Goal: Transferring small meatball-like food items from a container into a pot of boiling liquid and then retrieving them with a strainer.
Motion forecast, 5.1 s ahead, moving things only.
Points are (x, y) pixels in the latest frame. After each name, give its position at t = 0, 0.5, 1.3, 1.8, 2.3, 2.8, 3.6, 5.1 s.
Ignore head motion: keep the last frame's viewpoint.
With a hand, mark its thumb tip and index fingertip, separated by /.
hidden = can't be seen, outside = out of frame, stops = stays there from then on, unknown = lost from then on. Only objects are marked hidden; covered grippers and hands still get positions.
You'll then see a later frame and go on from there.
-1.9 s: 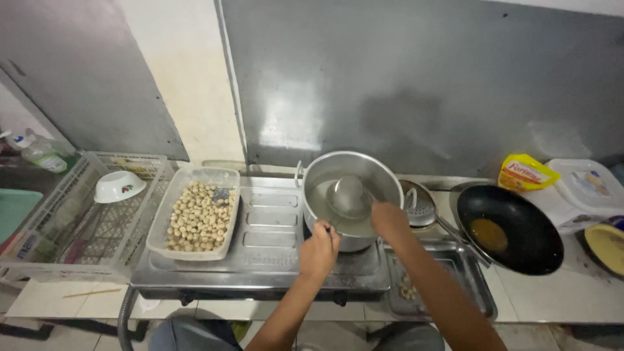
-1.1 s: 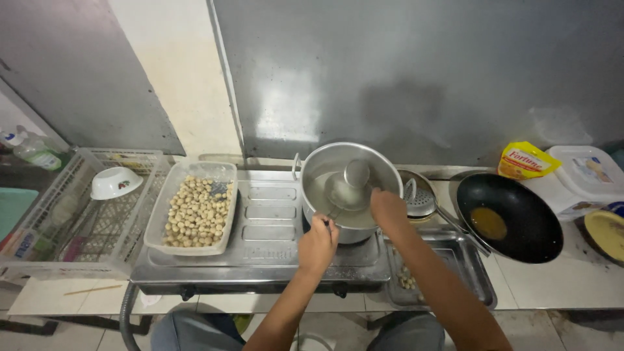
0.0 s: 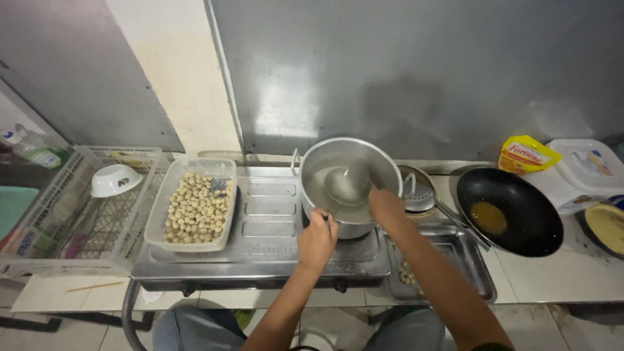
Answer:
small mesh skimmer: (357, 175) (345, 183) (360, 172) (353, 182) (357, 172) (353, 181) (349, 180) (360, 175)

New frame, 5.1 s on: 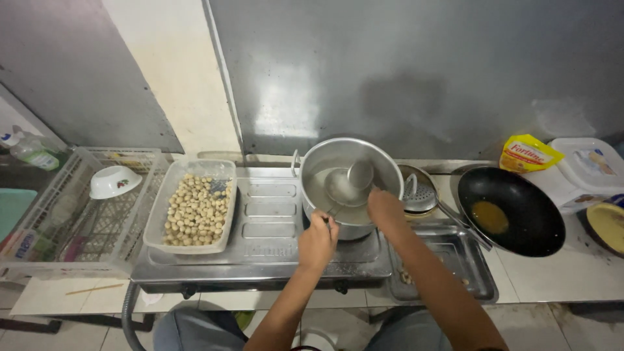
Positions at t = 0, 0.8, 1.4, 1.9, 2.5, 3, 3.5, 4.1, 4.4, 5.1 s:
small mesh skimmer: (360, 175) (356, 177) (350, 176) (356, 181) (356, 171) (350, 181) (355, 176) (347, 180) stops

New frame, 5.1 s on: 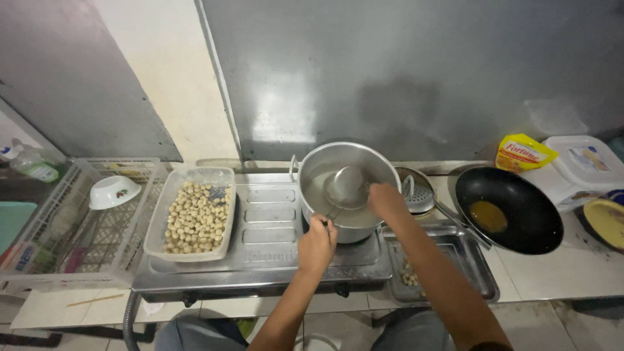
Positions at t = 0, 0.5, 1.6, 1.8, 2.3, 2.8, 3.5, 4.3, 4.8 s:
small mesh skimmer: (348, 181) (352, 169) (366, 172) (368, 152) (368, 159) (372, 170) (375, 176) (381, 177) (383, 180)
left hand: (332, 223)/(323, 220) (332, 226)/(324, 224) (330, 229)/(322, 223) (319, 234)/(313, 234) (318, 219)/(314, 229) (325, 219)/(334, 224) (331, 223)/(341, 228) (330, 232)/(342, 240) (327, 239)/(340, 248)
right hand: (373, 197)/(375, 196) (391, 193)/(390, 190) (408, 199)/(413, 201) (417, 199)/(418, 197) (411, 221)/(405, 213) (421, 230)/(413, 223) (427, 230)/(416, 220) (430, 231)/(420, 224) (425, 230)/(417, 221)

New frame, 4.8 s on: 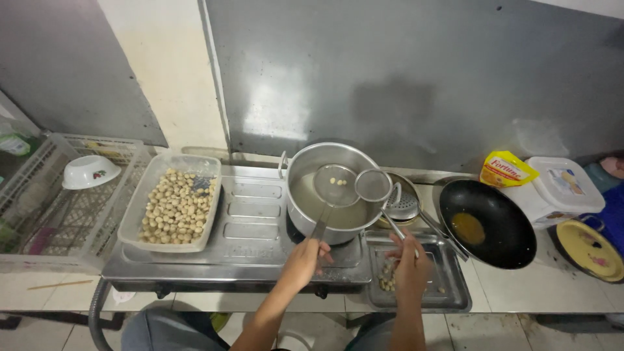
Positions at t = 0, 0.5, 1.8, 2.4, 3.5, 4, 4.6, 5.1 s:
large mesh strainer: (337, 185) (338, 183) (336, 176) (340, 180) (420, 240) (401, 251) (394, 253) (392, 249)
small mesh skimmer: (373, 185) (354, 170) (374, 182) (393, 185) (403, 241) (387, 253) (386, 256) (388, 248)
few small pale meatballs: (337, 181) (336, 179) (336, 177) (339, 182) hidden (400, 252) hidden hidden
left hand: (313, 240)/(324, 250) (313, 245)/(326, 252) (314, 253)/(326, 261) (315, 261)/(329, 271) (384, 300)/(387, 314) (375, 307)/(373, 323) (359, 300)/(356, 314) (361, 305)/(354, 310)
right hand: (410, 239)/(403, 229) (373, 234)/(374, 213) (418, 241)/(411, 230) (444, 256)/(435, 243) (467, 308)/(453, 297) (427, 308)/(417, 301) (448, 315)/(440, 308) (440, 318)/(432, 311)

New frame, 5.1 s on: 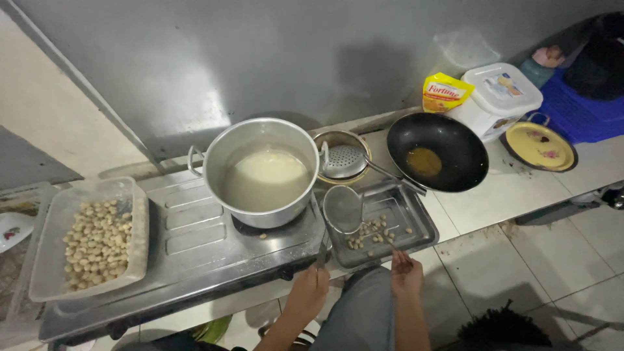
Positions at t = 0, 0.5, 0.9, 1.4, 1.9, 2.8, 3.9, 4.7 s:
large mesh strainer: (343, 210) (363, 196) (340, 182) (209, 158) (220, 181) (219, 175) (218, 177) (234, 174)
small mesh skimmer: (348, 207) (386, 195) (396, 168) (366, 160) (368, 166) (351, 174) (359, 178) (361, 186)
left hand: (326, 276)/(321, 282) (316, 275)/(328, 285) (262, 298)/(282, 293) (198, 255)/(200, 256) (217, 209)/(217, 224) (221, 200)/(213, 195) (225, 204)/(218, 203) (237, 199)/(228, 198)
right hand: (412, 256)/(404, 252) (437, 259)/(431, 255) (444, 246)/(436, 243) (423, 230)/(416, 235) (428, 229)/(419, 229) (420, 229)/(413, 226) (422, 230)/(413, 226) (426, 235)/(419, 236)

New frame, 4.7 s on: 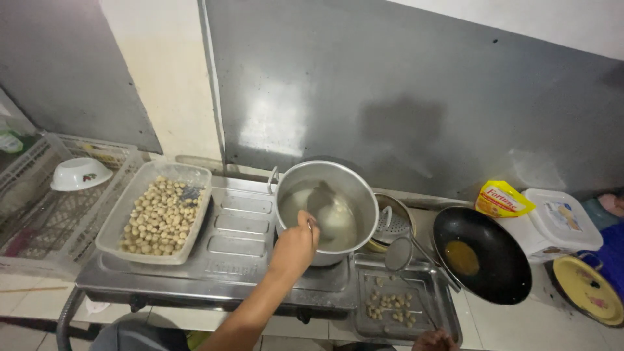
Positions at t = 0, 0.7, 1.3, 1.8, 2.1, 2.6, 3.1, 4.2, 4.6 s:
large mesh strainer: (321, 203) (333, 208) (334, 213) (325, 215) (323, 218) (324, 215) (320, 210) (318, 213) (319, 220)
small mesh skimmer: (399, 254) (400, 253) (406, 255) (406, 254) (400, 252) (401, 254) (390, 250) (352, 217) (353, 221)
left hand: (315, 224)/(306, 221) (325, 229)/(321, 228) (321, 229)/(316, 229) (321, 239)/(312, 243) (320, 242)/(312, 246) (315, 251)/(310, 246) (319, 257)/(319, 249) (327, 259)/(319, 257) (323, 256)/(316, 255)
right hand: (451, 330)/(444, 328) (453, 331)/(448, 331) (458, 336)/(451, 326) (458, 335)/(454, 325) (456, 331)/(450, 324) (459, 341)/(456, 334) (452, 332)/(445, 325) (402, 271)/(389, 264) (403, 280)/(387, 274)

